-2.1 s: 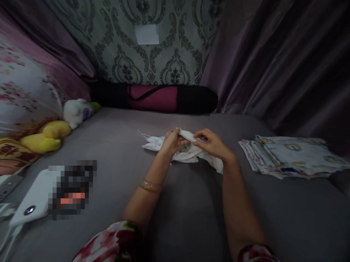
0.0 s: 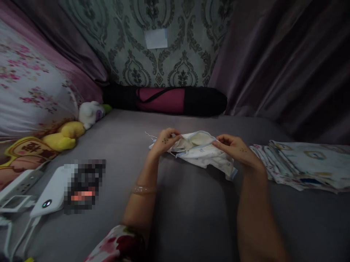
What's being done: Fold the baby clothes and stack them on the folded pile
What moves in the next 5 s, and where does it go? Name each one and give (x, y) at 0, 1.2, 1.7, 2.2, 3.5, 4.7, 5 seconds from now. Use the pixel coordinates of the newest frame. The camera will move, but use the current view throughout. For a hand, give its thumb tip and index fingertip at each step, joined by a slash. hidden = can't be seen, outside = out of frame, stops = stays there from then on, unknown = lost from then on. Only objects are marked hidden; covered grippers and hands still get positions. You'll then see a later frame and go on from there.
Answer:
white baby shirt with blue trim: (197, 150) (194, 138) (197, 173) (198, 144) (199, 145) (195, 253) (189, 200)
left hand: (182, 137)/(182, 137) (168, 110)/(169, 111) (172, 118)/(168, 118) (180, 112)/(178, 112) (178, 100)/(178, 105) (163, 156)/(161, 158) (172, 155)/(171, 157)
right hand: (212, 142)/(214, 144) (224, 118)/(221, 118) (230, 132)/(230, 130) (233, 124)/(228, 121) (235, 106)/(231, 109) (240, 166)/(234, 167) (207, 159)/(208, 162)

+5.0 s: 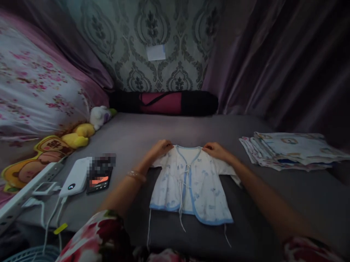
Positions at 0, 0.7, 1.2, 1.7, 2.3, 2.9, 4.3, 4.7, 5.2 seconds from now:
white baby shirt with blue trim: (189, 183) (186, 158) (186, 157) (185, 156) (188, 154) (188, 154) (187, 154) (183, 153) (184, 154)
left hand: (173, 147)/(172, 149) (173, 132)/(172, 135) (175, 131)/(173, 133) (175, 131)/(173, 131) (196, 139)/(198, 138) (195, 143)/(198, 137) (183, 137)/(186, 130) (150, 145)/(147, 142) (144, 137)/(146, 135)
right hand: (202, 149)/(203, 152) (198, 135)/(199, 137) (195, 133)/(195, 134) (194, 132)/(194, 133) (221, 152)/(226, 157) (230, 140)/(229, 140) (201, 141)/(202, 136) (188, 135)/(188, 138) (184, 139)/(183, 138)

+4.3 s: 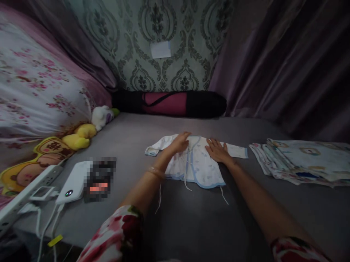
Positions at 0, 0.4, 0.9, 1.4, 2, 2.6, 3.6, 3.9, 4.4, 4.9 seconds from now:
left hand: (187, 141)/(191, 134) (153, 150)/(149, 145) (145, 141)/(148, 138) (142, 139)/(141, 139) (144, 139)/(144, 140) (145, 134)/(144, 135) (162, 142)/(162, 137) (170, 156)/(173, 154) (187, 171)/(185, 166) (181, 163)/(182, 163)
right hand: (207, 146)/(207, 140) (192, 140)/(192, 142) (188, 143)/(187, 142) (178, 134)/(180, 135) (183, 135)/(183, 133) (169, 139)/(174, 134) (169, 139)/(173, 134) (192, 147)/(190, 150) (190, 169)/(193, 164) (195, 164)/(194, 166)

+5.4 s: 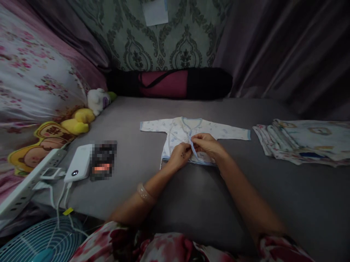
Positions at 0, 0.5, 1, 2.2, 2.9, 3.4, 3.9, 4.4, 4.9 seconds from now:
left hand: (191, 150)/(193, 154) (182, 149)/(186, 150) (185, 127)/(190, 128) (188, 125)/(192, 125) (189, 127)/(192, 129) (194, 131)/(192, 130) (190, 130)/(191, 129) (189, 130)/(190, 128) (187, 131)/(189, 125)
right hand: (191, 141)/(192, 141) (188, 144)/(186, 144) (188, 144)/(187, 145) (194, 129)/(196, 125) (191, 132)/(190, 130) (182, 148)/(179, 145) unknown

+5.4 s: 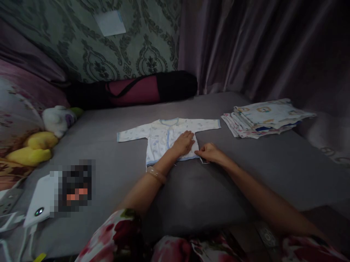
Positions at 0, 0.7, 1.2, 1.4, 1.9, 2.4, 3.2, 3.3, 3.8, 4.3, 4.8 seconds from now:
left hand: (193, 142)/(194, 136) (201, 149)/(195, 139) (210, 160)/(201, 147) (216, 174)/(209, 159) (182, 123)/(186, 122) (182, 133)/(187, 125) (154, 144)/(149, 147) (152, 161)/(144, 164) (117, 157)/(117, 159) (149, 145)/(147, 141) (150, 163)/(149, 157)
right hand: (194, 153)/(201, 158) (183, 129)/(181, 125) (171, 129)/(174, 121) (173, 128)/(174, 121) (175, 139)/(175, 130) (174, 159)/(169, 145) (181, 168)/(174, 171) (178, 169)/(170, 171) (176, 175)/(168, 175) (176, 171)/(169, 172) (172, 155)/(168, 150)

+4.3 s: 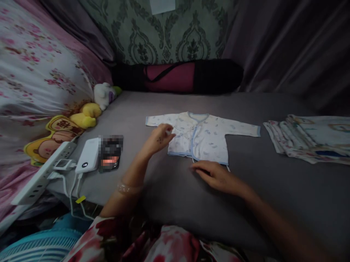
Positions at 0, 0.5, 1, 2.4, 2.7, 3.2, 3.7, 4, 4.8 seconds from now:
left hand: (176, 136)/(174, 132) (172, 154)/(172, 147) (173, 151)/(171, 146) (194, 152)/(193, 150) (199, 153)/(194, 149) (199, 150)/(199, 151) (182, 147)/(180, 148) (173, 145)/(170, 144) (173, 141)/(172, 146)
right hand: (198, 170)/(190, 169) (196, 153)/(192, 146) (206, 141)/(201, 137) (204, 137)/(204, 141) (204, 138)/(205, 140) (201, 139)/(200, 142) (193, 146)/(195, 155) (184, 135)/(181, 134) (186, 138)/(181, 139)

